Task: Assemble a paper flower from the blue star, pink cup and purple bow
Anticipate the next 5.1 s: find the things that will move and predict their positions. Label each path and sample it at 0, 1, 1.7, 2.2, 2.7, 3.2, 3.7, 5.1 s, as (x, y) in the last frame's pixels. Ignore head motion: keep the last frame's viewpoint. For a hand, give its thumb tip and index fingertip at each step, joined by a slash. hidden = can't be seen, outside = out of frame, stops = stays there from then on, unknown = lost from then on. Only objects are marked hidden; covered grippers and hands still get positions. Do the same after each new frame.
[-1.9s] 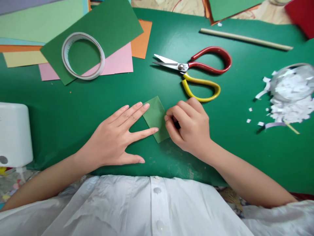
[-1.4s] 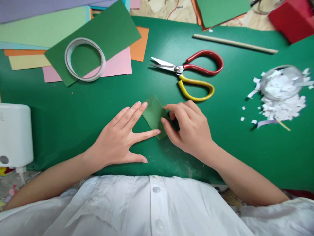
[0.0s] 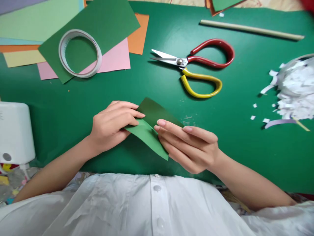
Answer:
small green folding paper: (151, 128) (159, 135) (155, 128) (156, 128) stops
left hand: (132, 120)/(137, 128) (136, 145)/(148, 141) (150, 158)/(160, 146) (148, 151)/(158, 136) (149, 151)/(158, 136) (148, 153)/(158, 135) (149, 161)/(159, 138) (132, 157)/(137, 142)
right hand: (169, 144)/(163, 143) (161, 149)/(170, 150) (160, 123)/(166, 127) (161, 120)/(165, 125) (162, 119)/(165, 124) (162, 119)/(166, 123) (168, 121)/(173, 118) (175, 150)/(174, 139)

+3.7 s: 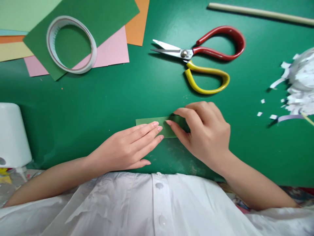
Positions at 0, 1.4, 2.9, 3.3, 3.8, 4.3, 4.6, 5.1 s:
small green folding paper: (160, 127) (159, 127) (156, 120) (158, 122) (158, 122) (158, 119) stops
left hand: (151, 160)/(161, 137) (133, 157)/(138, 141) (135, 122)/(143, 123) (137, 129)/(146, 123) (138, 131)/(147, 130) (143, 138)/(150, 128) (150, 146)/(153, 127) (151, 149)/(161, 127)
right hand: (170, 120)/(175, 116) (177, 149)/(177, 138) (169, 138)/(164, 136) (174, 137)/(165, 139) (167, 117)/(172, 123) (167, 109)/(170, 110) (166, 108)/(168, 112) (170, 110)/(166, 113)

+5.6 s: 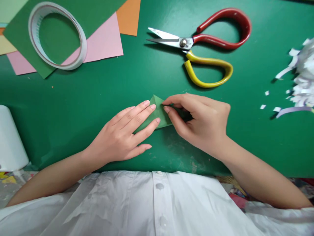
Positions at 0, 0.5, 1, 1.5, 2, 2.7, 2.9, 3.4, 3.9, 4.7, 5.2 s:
small green folding paper: (159, 115) (157, 114) (159, 115) (161, 116) (160, 108) (163, 113) (163, 113) (164, 113) (162, 114) (156, 123) (159, 119)
left hand: (149, 144)/(158, 122) (150, 145)/(157, 122) (153, 144)/(157, 113) (155, 145)/(160, 112) (153, 143)/(160, 111) (153, 145)/(160, 112) (149, 143)/(160, 113) (150, 149)/(160, 113) (151, 154)/(159, 111) (142, 130)/(155, 102) (146, 135)/(154, 110)
right hand: (171, 106)/(164, 107) (169, 106)/(164, 106) (169, 106)/(163, 105) (168, 106)/(163, 105) (159, 128)/(159, 119) (152, 145)/(150, 129) (150, 144)/(142, 128) (144, 148)/(129, 137) (173, 152)/(188, 119) (171, 121)/(171, 121) (168, 141)/(171, 141)

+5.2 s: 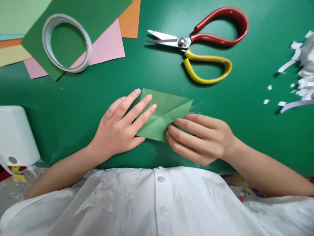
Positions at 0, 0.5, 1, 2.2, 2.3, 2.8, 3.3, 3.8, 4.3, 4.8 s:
left hand: (148, 132)/(155, 107) (148, 134)/(145, 128) (144, 132)/(143, 130) (154, 140)/(161, 129) (154, 140)/(160, 129) (159, 149)/(162, 127) (158, 149)/(162, 126) (157, 150)/(162, 126) (158, 152)/(160, 126) (144, 152)/(144, 127)
right hand: (169, 137)/(173, 138) (170, 130)/(176, 133) (171, 132)/(181, 134) (171, 119)/(179, 125) (170, 119)/(179, 124) (171, 117)/(180, 123) (171, 116)/(179, 122) (170, 117)/(177, 118) (166, 143)/(162, 130) (180, 144)/(178, 128)

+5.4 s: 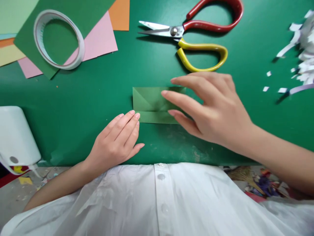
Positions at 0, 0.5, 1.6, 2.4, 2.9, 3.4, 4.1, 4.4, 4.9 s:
small green folding paper: (158, 106) (156, 117) (152, 114) (152, 112) (159, 110) stops
left hand: (144, 143)/(140, 123) (150, 133)/(153, 102) (139, 113)/(146, 108) (145, 139)/(153, 127) (153, 145)/(158, 123) (155, 148)/(160, 123) (156, 146)/(162, 120) (155, 147)/(161, 121) (140, 149)/(148, 128)
right hand: (171, 110)/(165, 97) (177, 129)/(164, 127) (156, 115)/(163, 116) (156, 113)/(164, 116) (170, 106)/(177, 105) (170, 108)/(176, 105) (172, 132)/(164, 121) (182, 133)/(170, 119) (182, 133)/(172, 117)

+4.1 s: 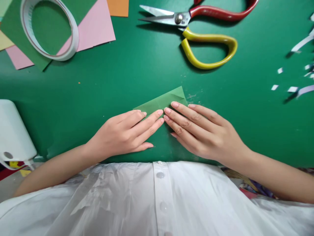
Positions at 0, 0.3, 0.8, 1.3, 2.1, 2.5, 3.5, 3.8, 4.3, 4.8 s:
small green folding paper: (160, 106) (161, 106) (161, 107) (160, 107) (152, 92) (158, 99) (162, 101) (161, 100) (161, 96) (161, 96)
left hand: (155, 145)/(162, 119) (154, 146)/(161, 119) (138, 147)/(147, 126) (133, 147)/(144, 128) (151, 172)/(150, 123) (151, 165)/(156, 127) (149, 145)/(159, 113) (153, 146)/(165, 113) (137, 127)/(151, 119) (139, 130)/(154, 120)
right hand: (172, 131)/(164, 119) (182, 132)/(170, 117) (182, 132)/(172, 116) (190, 130)/(188, 111) (161, 121)/(149, 118) (168, 126)/(162, 118) (168, 131)/(167, 125) (170, 130)/(168, 126) (165, 107)/(165, 111) (165, 105)/(165, 109)

